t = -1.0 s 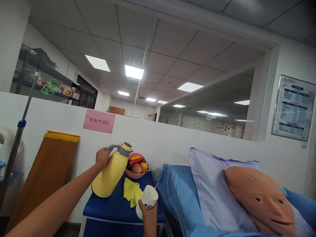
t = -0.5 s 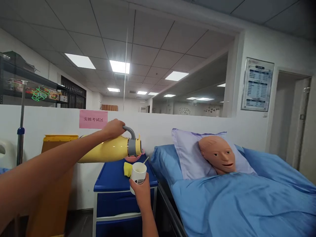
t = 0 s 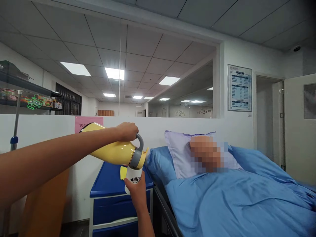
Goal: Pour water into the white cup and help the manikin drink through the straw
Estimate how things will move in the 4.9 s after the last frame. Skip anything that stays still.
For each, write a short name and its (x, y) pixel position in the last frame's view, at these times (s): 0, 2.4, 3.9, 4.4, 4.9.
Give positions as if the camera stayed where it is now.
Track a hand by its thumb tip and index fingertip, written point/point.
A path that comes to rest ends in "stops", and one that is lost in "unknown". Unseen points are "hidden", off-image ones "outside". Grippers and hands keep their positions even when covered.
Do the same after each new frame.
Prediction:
yellow thermos jug with grey handle: (115, 150) (118, 142) hidden hidden (109, 163)
white cup with black logo and straw: (133, 178) (137, 176) (142, 169) (141, 167) (141, 166)
left hand: (134, 136)/(133, 138) (141, 130)/(140, 131) unknown
right hand: (127, 178)/(133, 170) (130, 176)/(137, 167) (137, 170)/(143, 166) stops

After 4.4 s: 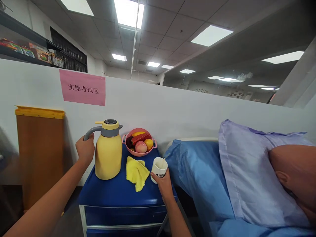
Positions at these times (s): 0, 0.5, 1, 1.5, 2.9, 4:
white cup with black logo and straw: (159, 170) (159, 168) (160, 171) (163, 177) outside outside
yellow cloth: (137, 172) (137, 172) (139, 170) hidden outside outside
right hand: (152, 172)/(160, 163) (152, 175)/(159, 164) (154, 176)/(160, 167) (157, 182)/(162, 170) outside outside

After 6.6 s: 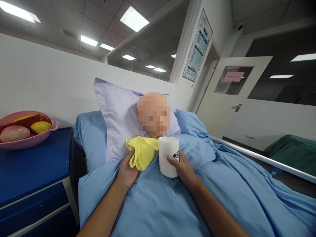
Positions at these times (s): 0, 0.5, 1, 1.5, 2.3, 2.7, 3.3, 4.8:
white cup with black logo and straw: (169, 157) (169, 156) (169, 157) (185, 154) (185, 153) (185, 152) (184, 153) (170, 160)
yellow cloth: (143, 151) (143, 152) (143, 152) (175, 123) (180, 124) (167, 137) (167, 131) (142, 154)
left hand: (135, 149)/(141, 144) (135, 149)/(141, 144) (138, 148)/(139, 143) (169, 136)/(178, 127) (179, 135)/(186, 131) (169, 144)/(173, 143) (169, 140)/(171, 139) (137, 152)/(136, 146)
right hand: (166, 155)/(164, 146) (166, 155)/(164, 146) (166, 155)/(166, 146) (183, 150)/(184, 145) (186, 147)/(184, 143) (186, 147)/(184, 143) (185, 147)/(183, 143) (168, 158)/(167, 149)

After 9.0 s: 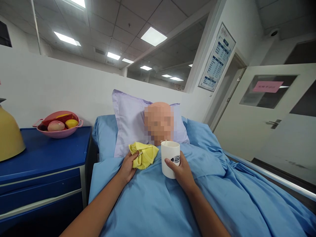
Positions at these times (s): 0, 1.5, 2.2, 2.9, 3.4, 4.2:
white cup with black logo and straw: (170, 159) (168, 160) (174, 159) (174, 160) (187, 157) (185, 157)
yellow cloth: (144, 155) (144, 155) (144, 155) (144, 153) (180, 127) (179, 141)
left hand: (140, 152)/(140, 148) (140, 151)/(140, 147) (140, 152)/(140, 147) (141, 148)/(139, 145) (175, 138)/(180, 129) (178, 141)/(186, 139)
right hand: (165, 157)/(169, 151) (163, 159)/(166, 151) (169, 156)/(172, 152) (168, 159)/(173, 150) (185, 153)/(186, 149) (187, 151)/(185, 148)

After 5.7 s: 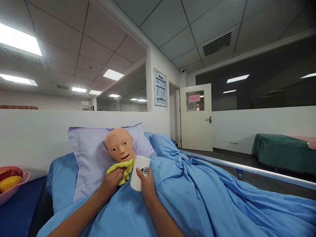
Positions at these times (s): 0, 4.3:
white cup with black logo and straw: (140, 173) outside
yellow cloth: (123, 170) outside

